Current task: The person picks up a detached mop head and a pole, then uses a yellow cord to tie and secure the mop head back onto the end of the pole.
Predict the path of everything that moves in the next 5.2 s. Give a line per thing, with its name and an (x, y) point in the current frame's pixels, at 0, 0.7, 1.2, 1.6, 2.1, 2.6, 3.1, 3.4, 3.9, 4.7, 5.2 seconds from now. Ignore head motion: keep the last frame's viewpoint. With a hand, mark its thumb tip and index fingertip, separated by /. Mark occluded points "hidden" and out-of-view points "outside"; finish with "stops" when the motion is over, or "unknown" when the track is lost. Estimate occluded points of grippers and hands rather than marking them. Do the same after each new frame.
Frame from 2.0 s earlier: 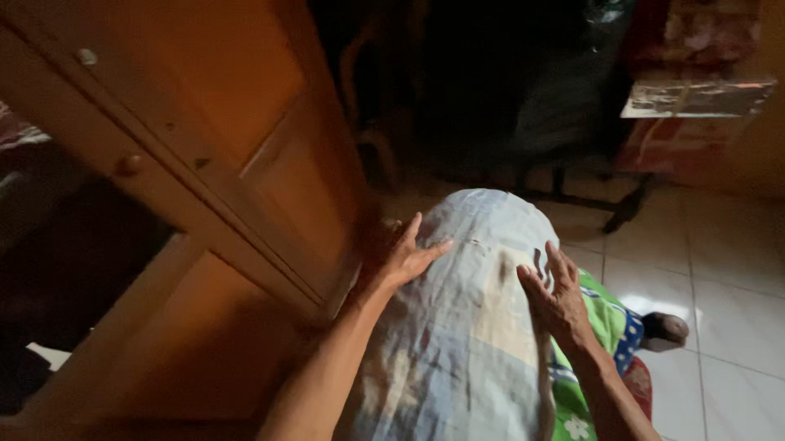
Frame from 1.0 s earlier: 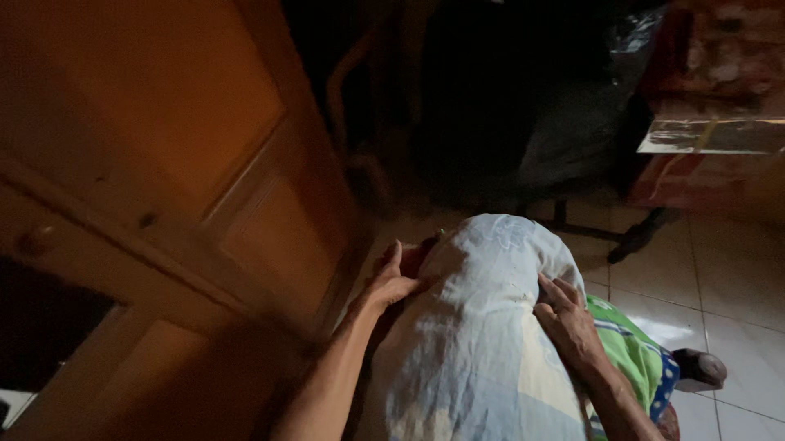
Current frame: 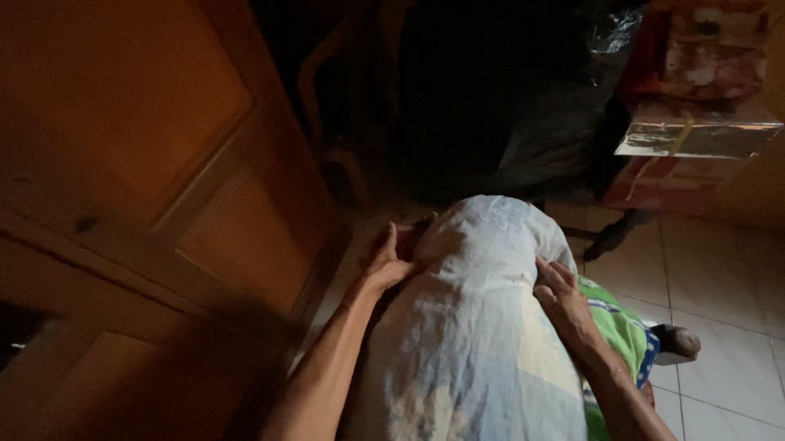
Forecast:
pale blue patchwork bolster pillow: (472, 355) (489, 361) outside hidden hidden hidden hidden hidden hidden hidden hidden
left hand: (427, 264)/(387, 222) (443, 264)/(396, 223) (392, 290)/(366, 270) (451, 436)/(420, 365) outside unknown
right hand: (542, 293)/(541, 260) (551, 293)/(551, 261) (586, 372)/(592, 346) outside outside unknown

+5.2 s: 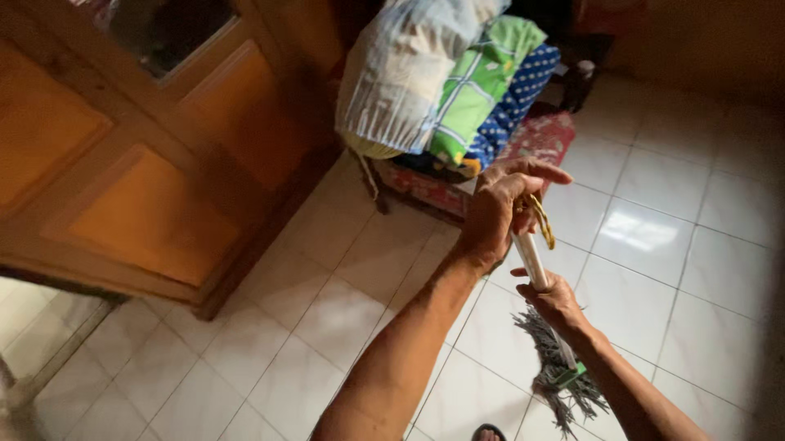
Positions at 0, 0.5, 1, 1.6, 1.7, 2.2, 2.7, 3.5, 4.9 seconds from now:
string mop with white pole and yellow cord loop: (537, 276) (436, 235) (354, 260) (476, 251) (505, 279) (503, 294) (313, 262) (479, 302) (325, 354)
left hand: (529, 183)/(558, 185) (377, 153)/(406, 149) (298, 224)/(321, 221) (440, 163)/(464, 168) (469, 194)/(494, 200) (433, 230)/(459, 233) (201, 220)/(232, 214) (426, 270)/(452, 276) (313, 385)/(340, 385)
right hand: (517, 290)/(512, 277) (416, 235)/(409, 223) (290, 252)/(276, 246) (452, 263)/(456, 267) (481, 293)/(485, 286) (477, 310)/(477, 300) (270, 276)/(263, 266) (456, 343)/(454, 335) (291, 395)/(283, 383)

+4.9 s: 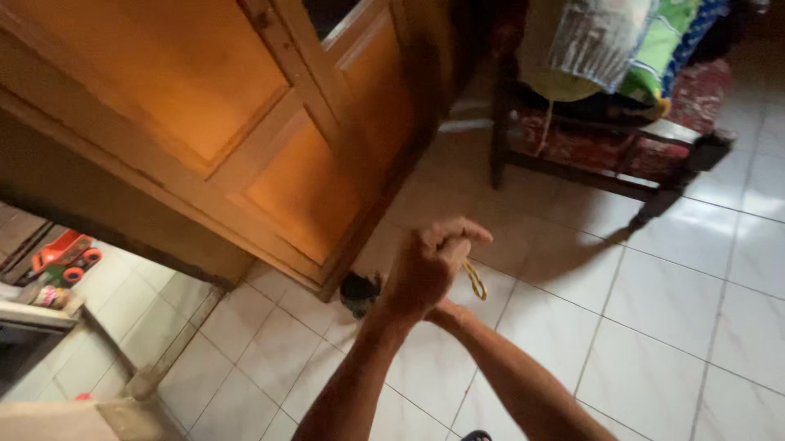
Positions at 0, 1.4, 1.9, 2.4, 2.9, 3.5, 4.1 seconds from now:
string mop with white pole and yellow cord loop: (399, 288) outside outside outside outside outside outside
left hand: (461, 237)/(483, 240) outside outside outside outside outside outside
right hand: (396, 290)/(388, 283) outside outside outside outside outside outside

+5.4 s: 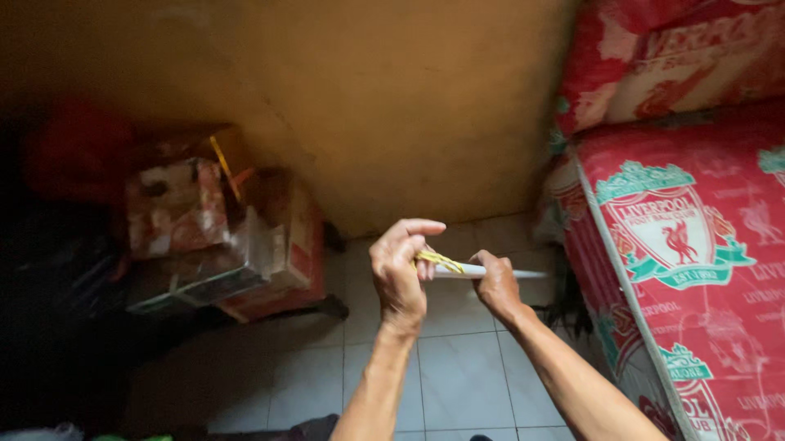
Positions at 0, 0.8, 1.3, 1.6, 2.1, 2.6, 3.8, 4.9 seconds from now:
string mop with white pole and yellow cord loop: (476, 271) (298, 357) outside outside (527, 376) (451, 329) (505, 240) (410, 258)
left hand: (417, 239)/(439, 230) (184, 354)/(208, 335) outside/(216, 419) outside/(200, 415) (540, 334)/(581, 328) (414, 258)/(440, 253) (497, 150)/(521, 142) (433, 187)/(455, 182)
right hand: (474, 272)/(470, 264) (308, 346)/(303, 335) outside (284, 440)/(269, 435) (517, 339)/(523, 328) (456, 321)/(446, 309) (510, 251)/(511, 245) (399, 242)/(401, 238)

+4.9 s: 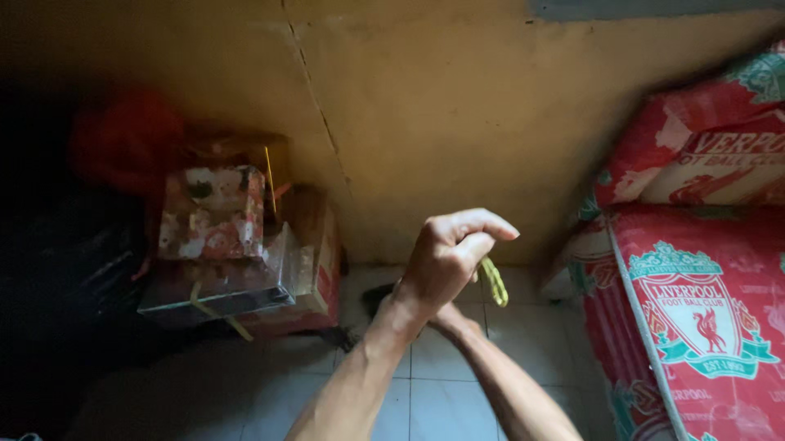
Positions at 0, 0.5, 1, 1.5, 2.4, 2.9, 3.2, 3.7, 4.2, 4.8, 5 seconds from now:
string mop with white pole and yellow cord loop: (429, 300) (578, 319) (549, 368) outside outside outside outside outside outside outside outside
left hand: (485, 240)/(509, 237) (624, 256)/(655, 256) (561, 329)/(591, 326) outside outside outside outside outside outside outside outside
right hand: (405, 273)/(406, 269) (546, 315)/(545, 306) (533, 357)/(525, 340) (260, 436)/(257, 423) outside outside outside outside outside outside outside

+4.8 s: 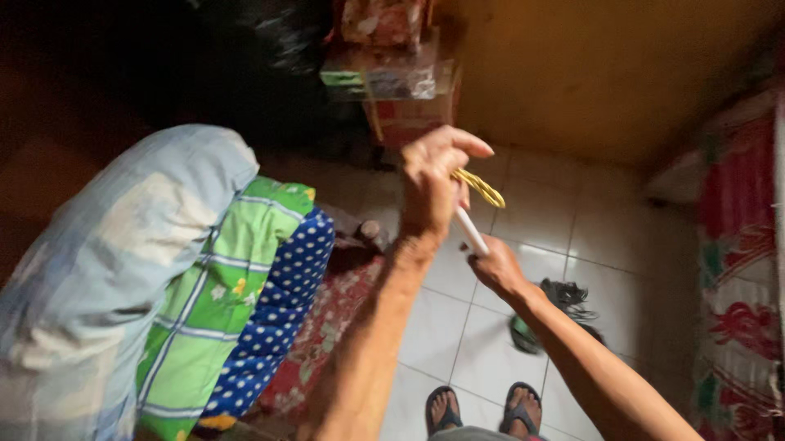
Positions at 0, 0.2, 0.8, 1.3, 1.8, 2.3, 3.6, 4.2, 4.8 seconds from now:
string mop with white pole and yellow cord loop: (482, 251) (411, 243) (553, 277) (635, 353) (416, 346) (398, 390) (409, 369) outside outside
left hand: (456, 155)/(483, 154) (401, 155)/(428, 156) (657, 186)/(689, 192) (697, 269)/(736, 277) (371, 315)/(407, 313) (433, 365)/(462, 357) (406, 357)/(436, 354) outside outside
right hand: (474, 259)/(465, 250) (400, 247)/(394, 242) (509, 275)/(505, 268) (596, 335)/(589, 328) (409, 320)/(400, 313) (352, 360)/(347, 344) (384, 331)/(382, 322) (454, 410)/(461, 376) outside

